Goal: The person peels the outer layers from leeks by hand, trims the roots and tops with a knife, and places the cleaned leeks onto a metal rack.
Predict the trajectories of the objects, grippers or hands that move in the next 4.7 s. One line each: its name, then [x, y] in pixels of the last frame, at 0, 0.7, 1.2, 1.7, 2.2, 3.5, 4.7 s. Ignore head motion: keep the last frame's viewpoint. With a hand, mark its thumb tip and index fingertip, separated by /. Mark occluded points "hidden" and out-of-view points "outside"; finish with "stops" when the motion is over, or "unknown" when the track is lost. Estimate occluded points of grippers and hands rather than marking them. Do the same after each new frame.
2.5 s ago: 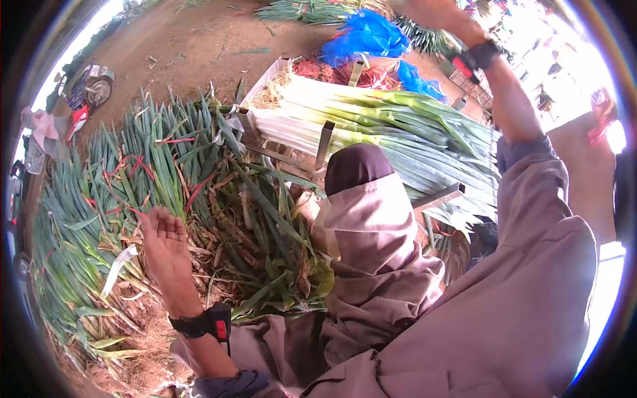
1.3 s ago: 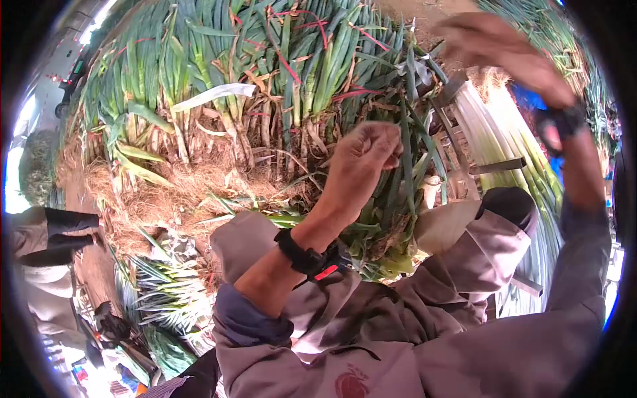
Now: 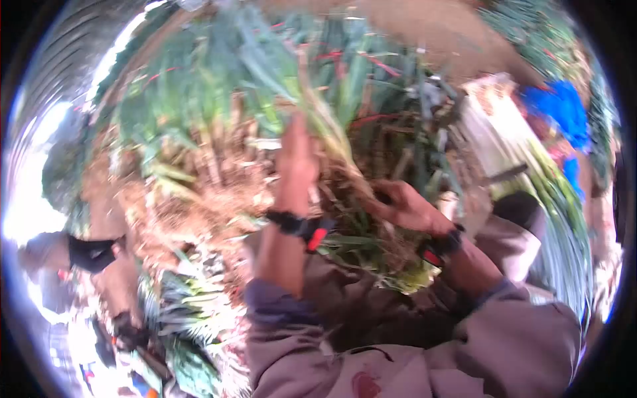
slender leek: [318, 119] [261, 122] [290, 99] [300, 112] [264, 124] [238, 91] [206, 187]
left hand: [302, 113]/[308, 114] [271, 144]/[260, 122] [289, 119]/[302, 106] [283, 110]/[297, 100] [263, 117]/[264, 107] [273, 116]/[269, 99] [164, 178]/[176, 168]
right hand: [366, 205]/[365, 198] [378, 236]/[377, 231] [317, 137]/[313, 123] [350, 185]/[348, 168] [395, 232]/[396, 225] [313, 150]/[310, 126] [342, 228]/[335, 215]

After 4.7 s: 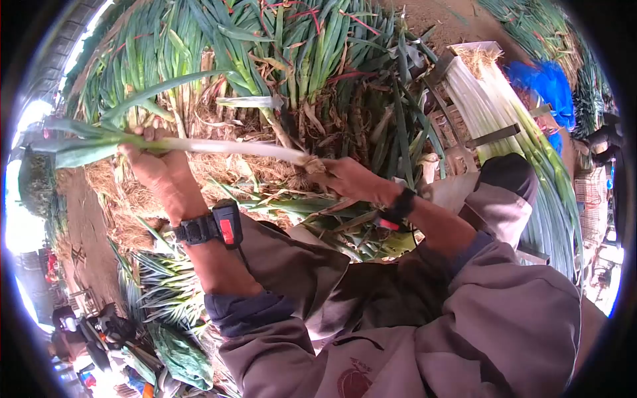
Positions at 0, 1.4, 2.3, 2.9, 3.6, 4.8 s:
slender leek: [169, 144] [196, 110] [227, 104] [204, 99] [222, 88] [224, 82]
thick leek: [254, 90] [289, 49] [252, 89] [226, 80] [255, 77] [260, 47]
left hand: [124, 140]/[136, 127] [197, 76]/[199, 72] [226, 66]/[223, 60] [216, 68]/[206, 62] [242, 65]/[241, 57] [249, 66]/[243, 58]
right hand: [323, 185]/[314, 171] [337, 107]/[337, 84] [274, 100]/[279, 84] [369, 171]/[363, 158] [264, 81]/[268, 72] [284, 94]/[283, 60]

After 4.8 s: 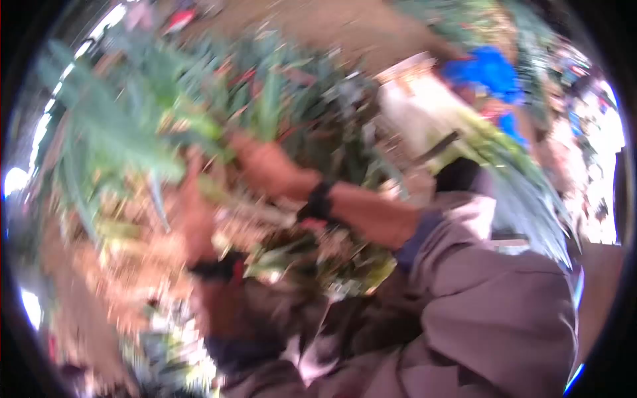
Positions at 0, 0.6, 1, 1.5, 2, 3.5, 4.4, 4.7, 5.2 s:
slender leek: [179, 171] [187, 169] [155, 195] [156, 201] [146, 213] [182, 173] [423, 26] [480, 107] [499, 148]
thick leek: [204, 129] [214, 152] [160, 179] [163, 188] [156, 209] [176, 150] [419, 13] [483, 93] [504, 135]
left hand: [196, 154]/[191, 144] [194, 149]/[202, 144] [148, 172]/[136, 167] [142, 173]/[139, 175] [139, 186]/[139, 187] [162, 153]/[163, 140] [279, 111]/[304, 98] unknown
right hand: [231, 172]/[224, 141] [241, 172]/[239, 151] [305, 216]/[300, 203] [297, 213]/[298, 179] [258, 247]/[254, 228] [215, 143]/[211, 138] [422, 13]/[412, 8] unknown

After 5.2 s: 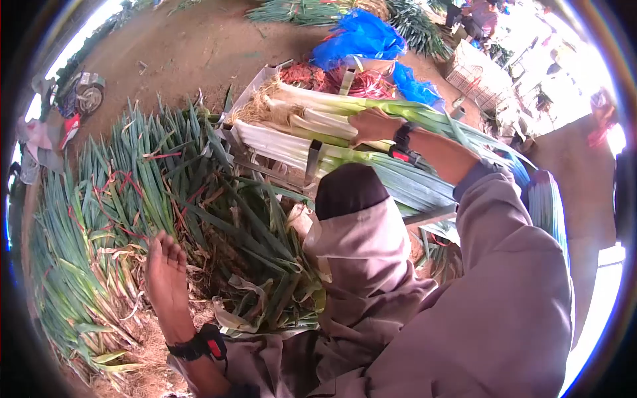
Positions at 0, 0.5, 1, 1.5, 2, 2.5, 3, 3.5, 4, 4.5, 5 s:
slender leek: [383, 124] [332, 118] hidden hidden hidden hidden hidden hidden hidden hidden hidden
thick leek: [383, 106] [337, 105] hidden hidden hidden hidden hidden hidden hidden hidden hidden
left hand: [152, 243]/[160, 233] [175, 245]/[182, 240] [190, 272]/[202, 263] [121, 324]/[126, 314] [115, 334]/[120, 325] [112, 331]/[107, 327] [100, 330]/[100, 320] [109, 361]/[107, 351] [110, 366]/[107, 355] [109, 338]/[109, 325] [124, 299]/[127, 291]
right hand: [353, 146]/[362, 127] [297, 134]/[306, 127] [285, 94]/[287, 92] [128, 293]/[128, 287] [142, 280]/[144, 274] [149, 273]/[154, 271] [147, 292]/[159, 288] [167, 316]/[170, 311] [163, 280]/[164, 274] [190, 92]/[198, 92] [367, 242]/[375, 242]

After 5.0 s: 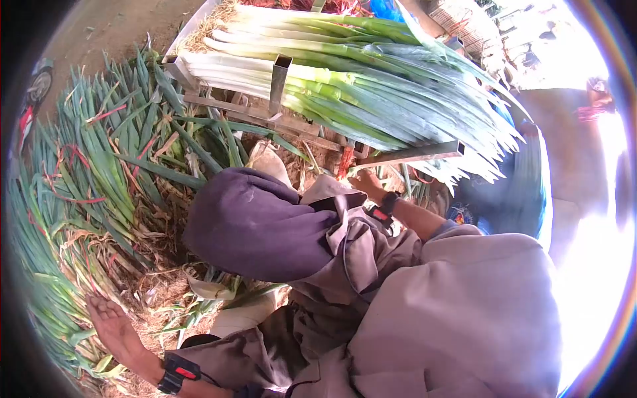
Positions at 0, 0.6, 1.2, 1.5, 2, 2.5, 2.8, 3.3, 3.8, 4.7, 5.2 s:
knife with orange handle: [345, 162] [338, 182] [318, 234] [290, 305] [72, 297] [101, 297] [125, 316] [78, 306] [316, 57] [359, 156] [368, 166]
left hand: [88, 305]/[89, 293] [83, 300]/[86, 292] [106, 359]/[98, 351] [96, 366]/[89, 355] [102, 383]/[97, 375] [99, 381]/[93, 369] [103, 386]/[96, 374] [101, 383]/[97, 375] [100, 366]/[96, 356] [94, 338]/[89, 324] [92, 344]/[88, 331]
right hand: [345, 179]/[353, 179] [308, 168]/[314, 156] [334, 248]/[320, 223] [330, 309]/[277, 284] [77, 296]/[94, 295] [113, 309]/[118, 299] [140, 327]/[140, 319] [108, 314]/[112, 302] [346, 99]/[346, 75] [354, 172]/[357, 174] [354, 176]/[355, 181]

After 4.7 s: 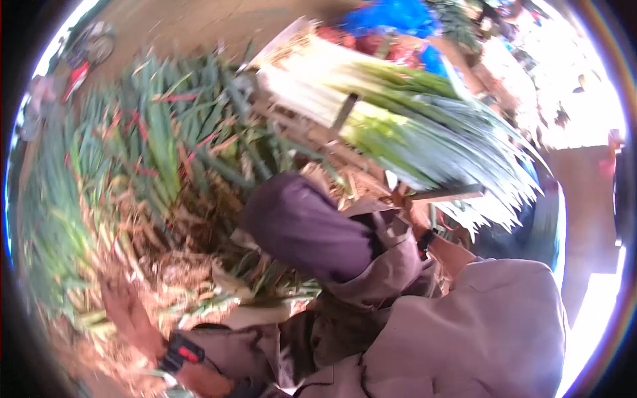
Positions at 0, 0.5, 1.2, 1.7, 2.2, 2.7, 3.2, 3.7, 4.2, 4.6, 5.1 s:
knife with orange handle: [396, 191] [402, 202] [384, 185] [405, 184] hidden hidden hidden hidden hidden hidden hidden
leek with dry outer leaves: hidden hidden hidden hidden hidden hidden [119, 227] [138, 222] [137, 234] [94, 263] [95, 285]
left hand: [103, 282]/[102, 268] [99, 285]/[101, 273] [103, 273]/[106, 259] [118, 230]/[121, 217] [125, 240]/[123, 229] [112, 268]/[113, 256] [93, 322]/[92, 312] [90, 290]/[90, 280] [83, 232]/[94, 209] [77, 262]/[76, 249] [75, 288]/[75, 277]
right hand: [390, 204]/[391, 208] [389, 209]/[388, 214] [373, 188]/[365, 193] [440, 109]/[432, 97] [492, 137]/[490, 131] [151, 199]/[158, 176] [119, 251]/[125, 252] [145, 230]/[150, 235] [183, 272]/[182, 251] [125, 274]/[121, 258] [186, 295]/[170, 281]

